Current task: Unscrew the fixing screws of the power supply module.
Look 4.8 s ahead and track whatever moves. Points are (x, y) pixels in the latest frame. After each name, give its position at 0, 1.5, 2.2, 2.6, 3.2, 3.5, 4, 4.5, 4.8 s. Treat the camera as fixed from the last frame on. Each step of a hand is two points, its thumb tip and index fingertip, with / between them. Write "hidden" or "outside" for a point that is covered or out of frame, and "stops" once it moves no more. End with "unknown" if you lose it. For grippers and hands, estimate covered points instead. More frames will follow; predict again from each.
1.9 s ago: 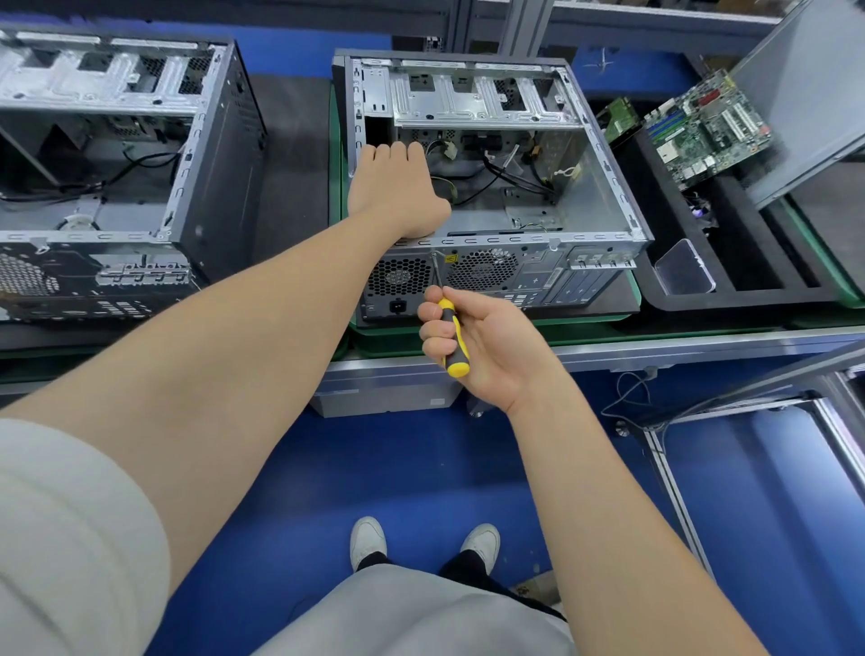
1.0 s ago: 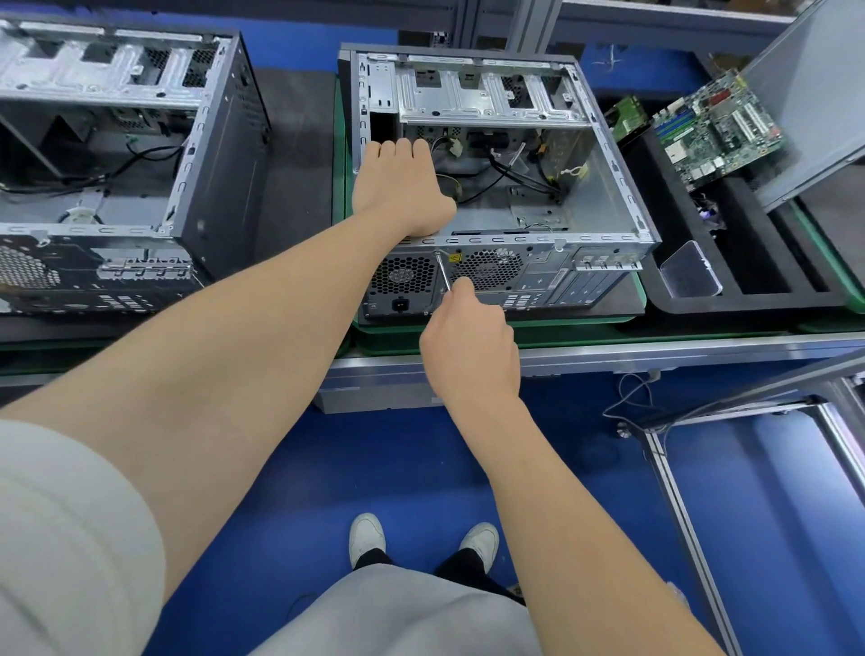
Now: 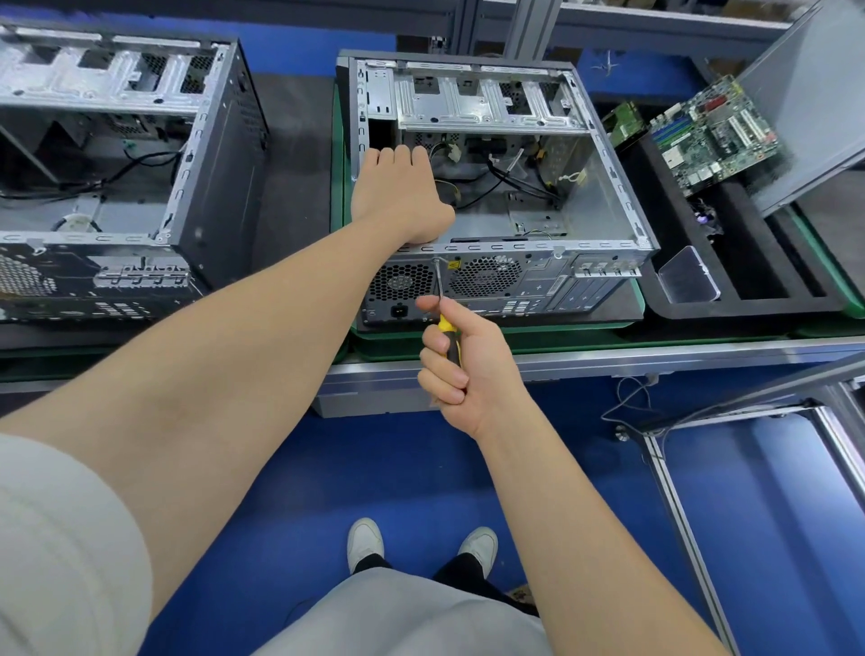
yellow and black screwdriver: (447, 329) (449, 293) (449, 318) (449, 333) (464, 331) (461, 320) (453, 292) (463, 334) (463, 318)
right hand: (440, 309)/(418, 308) (457, 306)/(462, 327) unknown

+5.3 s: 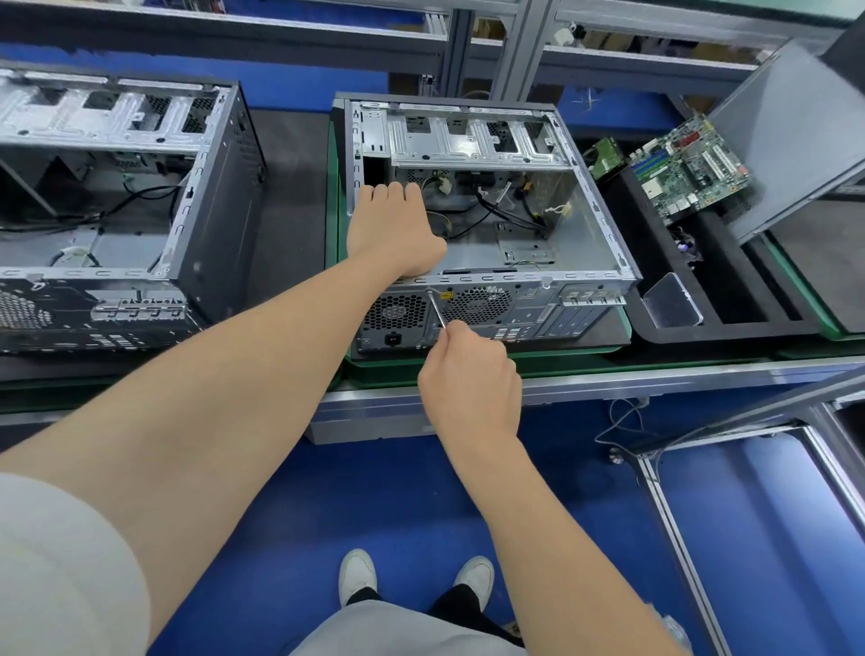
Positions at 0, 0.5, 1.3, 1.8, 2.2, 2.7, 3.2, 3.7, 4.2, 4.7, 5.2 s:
yellow and black screwdriver: (442, 321) (446, 361) (441, 322) (441, 363) (440, 356) (452, 354) (452, 354) (455, 353) (455, 362) (442, 376) (450, 374)
left hand: (429, 235)/(406, 208) (429, 234)/(406, 207) (429, 234)/(407, 209) (430, 234)/(406, 208) (430, 234)/(406, 208) (429, 234)/(406, 207) (429, 234)/(406, 206) (432, 232)/(408, 207) (409, 251)/(427, 255) (429, 303)/(443, 304) (436, 299)/(448, 302)
right hand: (450, 338)/(450, 356) (436, 340)/(421, 347) (447, 335)/(449, 357) (436, 345)/(416, 354) (428, 325)/(419, 345) (445, 328)/(447, 359) (438, 338)/(434, 344) (448, 343)/(452, 367) (451, 346)/(421, 360) (422, 349)/(417, 355) (427, 335)/(426, 355)

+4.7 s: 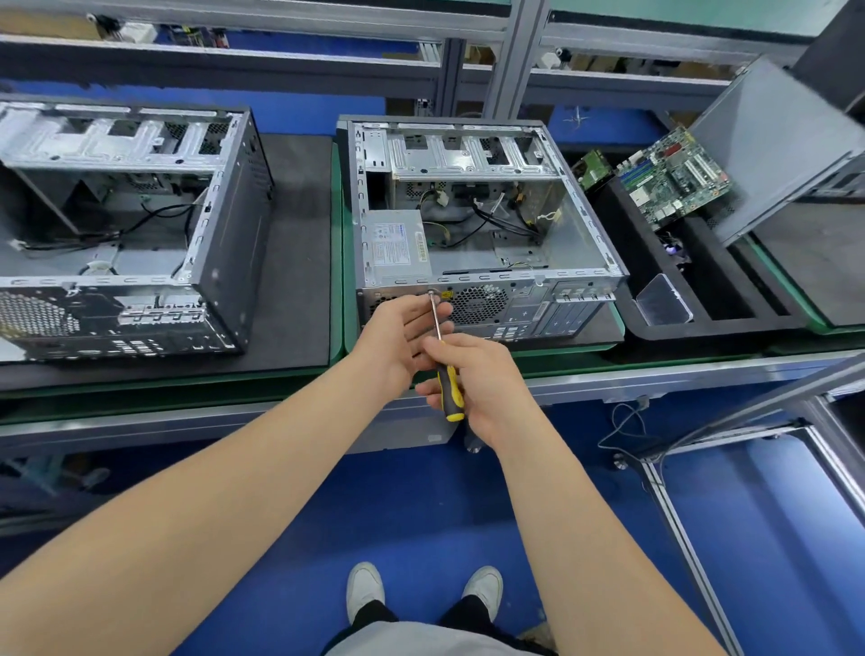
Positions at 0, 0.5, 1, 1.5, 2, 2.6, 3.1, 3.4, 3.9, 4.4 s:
yellow and black screwdriver: (445, 368) (452, 366) (452, 354) (448, 330) (454, 349) (443, 331) (445, 342) (461, 323) (604, 287) (701, 274)
left hand: (430, 302)/(443, 303) (437, 298)/(448, 300) (437, 302)/(449, 299) (442, 300)/(450, 298) (444, 298)/(456, 307) (437, 296)/(448, 298) (437, 302)/(449, 306) (457, 288)/(471, 291) (601, 251)/(608, 258) (674, 270)/(686, 282)
right hand: (425, 343)/(420, 350) (429, 330)/(429, 350) (440, 337)/(414, 339) (449, 339)/(445, 326) (444, 324)/(420, 336) (449, 339)/(431, 362) (443, 349)/(430, 366) (453, 334)/(449, 361) (592, 289)/(568, 301) (686, 285)/(683, 303)

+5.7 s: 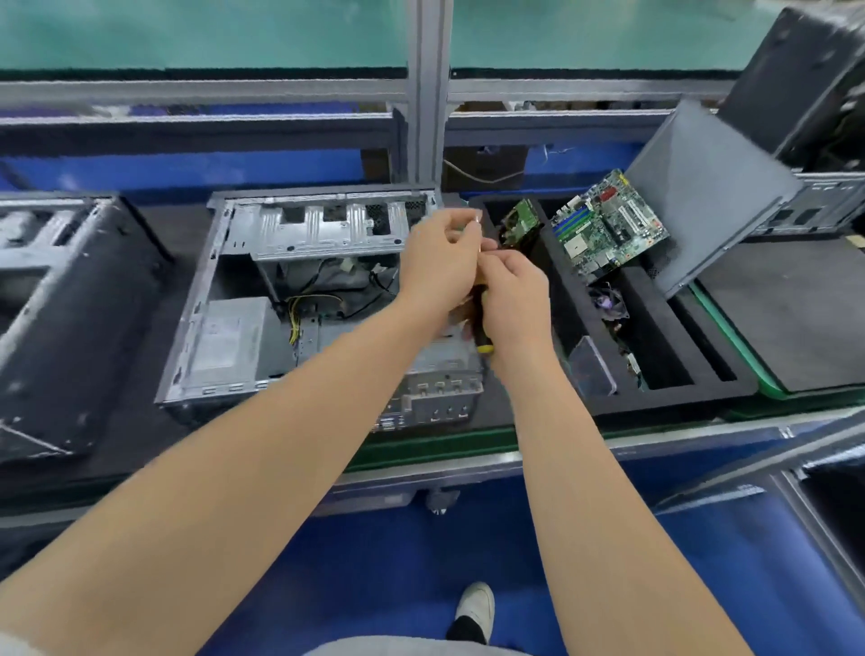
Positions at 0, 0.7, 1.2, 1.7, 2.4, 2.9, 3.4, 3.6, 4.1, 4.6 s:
yellow and black screwdriver: (478, 311) (138, 443) (188, 499) (190, 487) (157, 489) (167, 476) (176, 434) (180, 436) (156, 487) (180, 441)
small silver screw: hidden hidden hidden (179, 410) (158, 420) hidden hidden hidden (156, 413) (180, 404)
left hand: (471, 225)/(482, 216) (92, 383)/(118, 382) (172, 442)/(191, 433) (183, 433)/(207, 417) (173, 422)/(201, 425) (211, 351)/(187, 327) (224, 355)/(196, 328) stops
right hand: (476, 262)/(466, 272) (108, 427)/(116, 439) (160, 490)/(160, 497) (182, 462)/(155, 483) (157, 458)/(118, 495) (165, 450)/(126, 459) (190, 447)/(190, 464) (199, 443)/(179, 488) (149, 467)/(125, 477) (187, 460)/(191, 470)

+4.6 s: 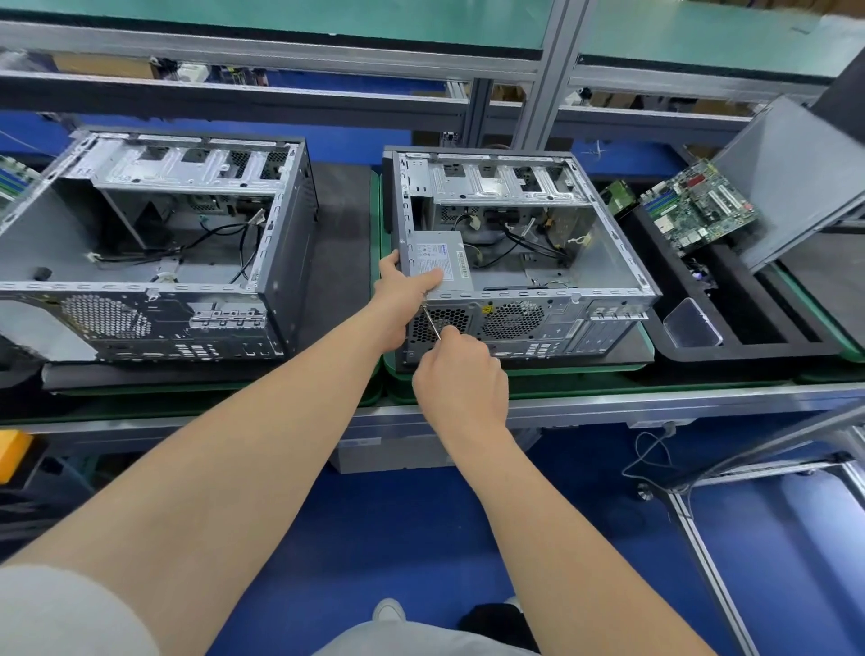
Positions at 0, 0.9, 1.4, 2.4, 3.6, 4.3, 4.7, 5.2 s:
yellow and black screwdriver: (435, 331) (437, 363) (436, 332) (428, 363) (432, 340) (428, 331) (438, 360) (432, 333)
left hand: (441, 275)/(398, 257) (441, 274)/(398, 256) (440, 274)/(397, 256) (442, 275)/(399, 258) (441, 273)/(398, 258) (418, 328)/(426, 333) (433, 313)/(443, 319) (431, 328)/(445, 316)
right hand: (442, 346)/(442, 356) (425, 350)/(417, 353) (443, 345)/(448, 357) (425, 352)/(413, 356) (438, 342)/(418, 350) (435, 335)/(442, 342) (430, 338)/(409, 351) (443, 345)/(428, 352)

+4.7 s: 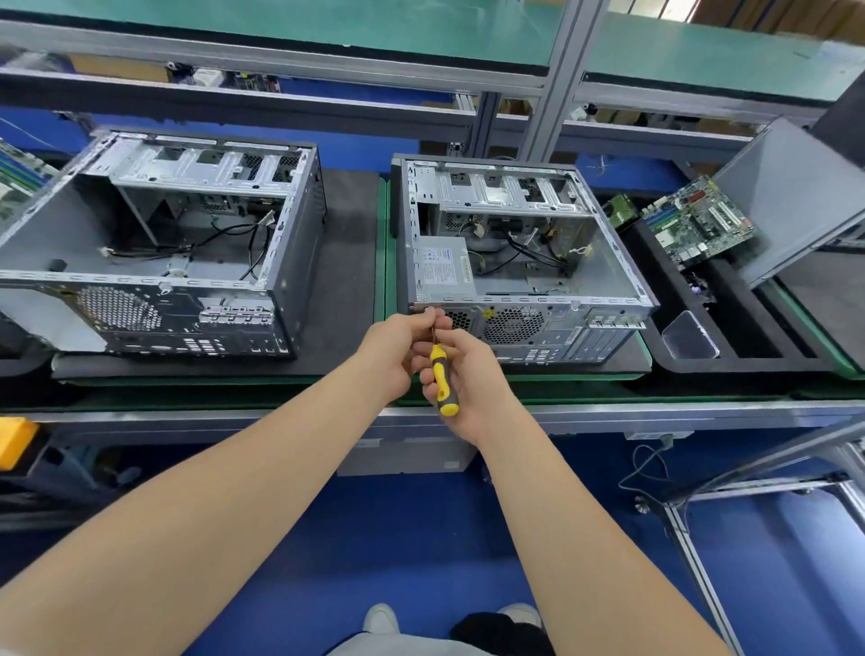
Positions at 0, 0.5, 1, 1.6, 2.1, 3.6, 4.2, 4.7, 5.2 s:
yellow and black screwdriver: (439, 361) (435, 335) (440, 362) (436, 337) (442, 361) (440, 360) (439, 337) (439, 344) (443, 349)
right hand: (433, 339)/(412, 351) (444, 346)/(430, 353) (432, 337)/(417, 355) (445, 344)/(429, 347) (432, 336)/(418, 354) (430, 340)/(421, 349) (441, 333)/(439, 317) (440, 341)/(436, 340) (443, 343)/(438, 355)

